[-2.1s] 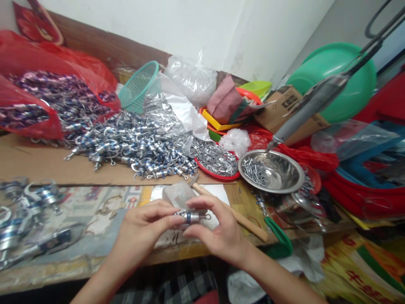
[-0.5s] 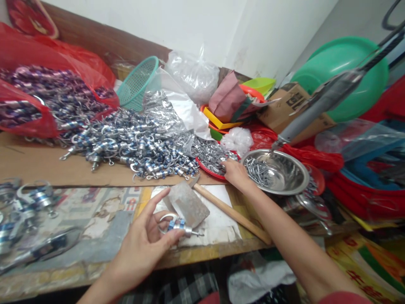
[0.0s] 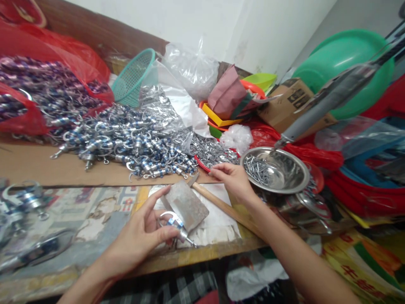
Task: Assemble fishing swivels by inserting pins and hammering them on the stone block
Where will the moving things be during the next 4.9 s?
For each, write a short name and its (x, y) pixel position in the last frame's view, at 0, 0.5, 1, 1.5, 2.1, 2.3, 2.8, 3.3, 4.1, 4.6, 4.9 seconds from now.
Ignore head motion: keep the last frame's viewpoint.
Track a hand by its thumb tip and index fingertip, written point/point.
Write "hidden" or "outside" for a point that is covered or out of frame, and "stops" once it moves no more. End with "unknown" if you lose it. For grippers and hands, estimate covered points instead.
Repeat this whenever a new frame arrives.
wooden-handled hammer: (225, 208) (225, 208) (225, 208) (225, 208) (213, 199) (219, 196) (180, 199) (175, 198) (225, 218) (230, 208) (222, 202)
blue and silver hooked swivel: (177, 228) (178, 224) (177, 222) (177, 222) (179, 224) (180, 223) (178, 223) (180, 225) (179, 223) (157, 211) outside
left hand: (180, 224)/(170, 188) (178, 224)/(162, 184) (178, 222)/(164, 187) (178, 224)/(163, 187) (178, 223)/(164, 187) (178, 223)/(164, 187) (177, 224)/(162, 203) (177, 226)/(161, 206) (177, 224)/(161, 206) (149, 215)/(131, 198) unknown
right hand: (212, 172)/(209, 172) (178, 215)/(175, 220) (183, 228)/(171, 227) (188, 237)/(173, 230) (213, 203)/(211, 197) (209, 202)/(211, 197) (174, 216)/(178, 198) (165, 218)/(172, 196) (244, 247)/(226, 220) (229, 216)/(221, 195) (222, 199)/(217, 192)

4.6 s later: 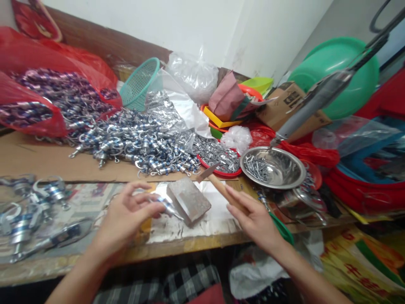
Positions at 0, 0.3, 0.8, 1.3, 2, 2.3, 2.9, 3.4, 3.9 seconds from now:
wooden-handled hammer: (229, 195) (222, 194) (234, 204) stops
blue and silver hooked swivel: (163, 205) (3, 191) hidden hidden hidden hidden hidden hidden hidden
blue and silver hooked swivel: hidden hidden hidden (183, 203) (180, 205) (181, 209) (180, 207) (184, 220) (183, 217)
right hand: (230, 207)/(222, 189) (223, 194)/(219, 188) (213, 159)/(212, 161) (208, 168)/(210, 162) (187, 205)/(196, 192) (191, 223)/(180, 219) (185, 217)/(180, 212) (221, 166)/(216, 165) (221, 165)/(218, 163)

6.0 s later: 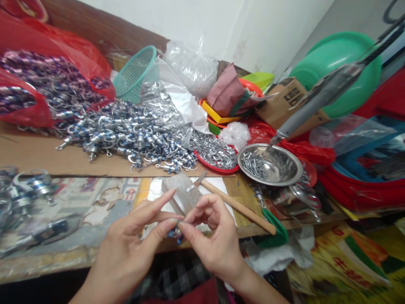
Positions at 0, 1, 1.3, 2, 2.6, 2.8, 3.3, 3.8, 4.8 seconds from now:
wooden-handled hammer: (232, 203) (232, 203) (232, 203) (232, 203) (222, 192) (230, 191) (212, 199) (227, 201) (227, 201)
blue and silver hooked swivel: (177, 231) (179, 215) (180, 214) (176, 212) (178, 212) (179, 212) (179, 213) (182, 207) (178, 203)
left hand: (175, 217)/(171, 190) (181, 206)/(167, 175) (180, 205)/(166, 175) (180, 204)/(168, 175) (179, 205)/(167, 175) (180, 204)/(165, 173) (180, 204)/(168, 176) (177, 204)/(178, 207) (178, 206)/(181, 194)
right hand: (181, 225)/(196, 210) (191, 193)/(188, 194) (197, 189)/(190, 187) (187, 217)/(175, 210) (221, 195)/(220, 191) (226, 201)/(221, 180) (211, 202)/(201, 183) (216, 160)/(215, 158) (181, 203)/(178, 204)

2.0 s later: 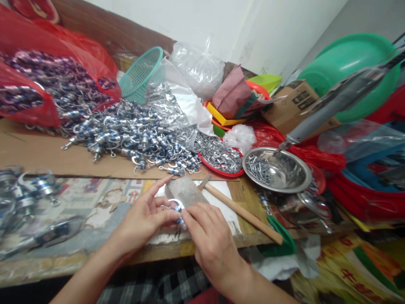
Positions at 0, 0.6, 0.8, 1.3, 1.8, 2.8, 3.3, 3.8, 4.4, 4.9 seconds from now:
wooden-handled hammer: (237, 209) (227, 197) (237, 198) (217, 205) (232, 207) stops
blue and silver hooked swivel: (180, 218) (182, 217) (182, 218) (182, 219) (185, 213) (182, 209) (186, 215) (183, 210) (181, 218) (182, 218)
left hand: (184, 210)/(171, 177) (183, 210)/(171, 178) (184, 210)/(168, 176) (183, 210)/(172, 179) (181, 209)/(182, 213) (181, 212)/(185, 199) (183, 208)/(185, 213) (188, 213)/(177, 185) stops
right hand: (191, 224)/(178, 216) (225, 200)/(224, 196) (231, 209)/(227, 187) (215, 208)/(205, 188) (220, 163)/(219, 161) (185, 208)/(182, 210) (203, 228)/(186, 223) (194, 219)/(187, 215) (219, 163)/(214, 158) (212, 168)/(210, 172)

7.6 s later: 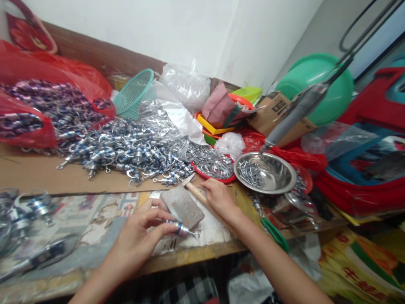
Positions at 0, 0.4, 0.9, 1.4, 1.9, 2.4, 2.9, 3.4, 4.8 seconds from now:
wooden-handled hammer: (206, 201) (218, 216) (218, 216) (218, 216) (218, 216) (218, 216) (218, 216) (218, 216) (209, 207)
left hand: (177, 223)/(178, 228) (178, 226)/(183, 223) (180, 225)/(188, 218) (179, 224)/(181, 231) (180, 230)/(176, 207) (178, 221)/(169, 204) (177, 222)/(168, 207) (174, 223)/(167, 208) (176, 223)/(167, 210)
right hand: (202, 189)/(196, 191) (204, 190)/(196, 186) (185, 223)/(178, 225) (198, 246)/(182, 242) (186, 233)/(179, 229) (210, 167)/(211, 163) (221, 166)/(217, 163) (178, 216)/(174, 213) (208, 213)/(206, 203)

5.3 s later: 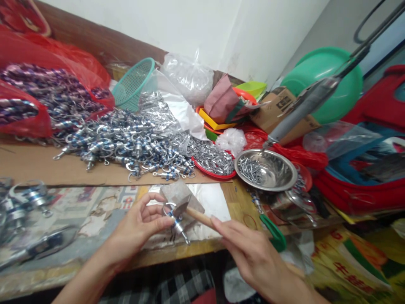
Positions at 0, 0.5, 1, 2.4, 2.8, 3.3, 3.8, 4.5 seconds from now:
wooden-handled hammer: (210, 222) (227, 205) (236, 220) stops
gray stone block: (184, 203) (184, 203) (177, 205) (173, 191) stops
blue and silver hooked swivel: (175, 221) (152, 216) hidden hidden hidden hidden hidden hidden
blue and silver hooked swivel: hidden hidden hidden (180, 212) (181, 213) (177, 214) (175, 216) (171, 215)
left hand: (177, 215)/(166, 202) (146, 215)/(138, 197) (110, 185)/(112, 172) (180, 215)/(184, 208) (178, 214)/(182, 208) (179, 217)/(182, 208) (174, 217)/(175, 219) (178, 216)/(166, 190)
right hand: (229, 237)/(214, 214) (226, 214)/(222, 198) (174, 232)/(189, 194) (219, 160)/(216, 160) (184, 199)/(179, 204) (182, 212)/(181, 201) (192, 233)/(172, 227) (178, 223)/(173, 222)

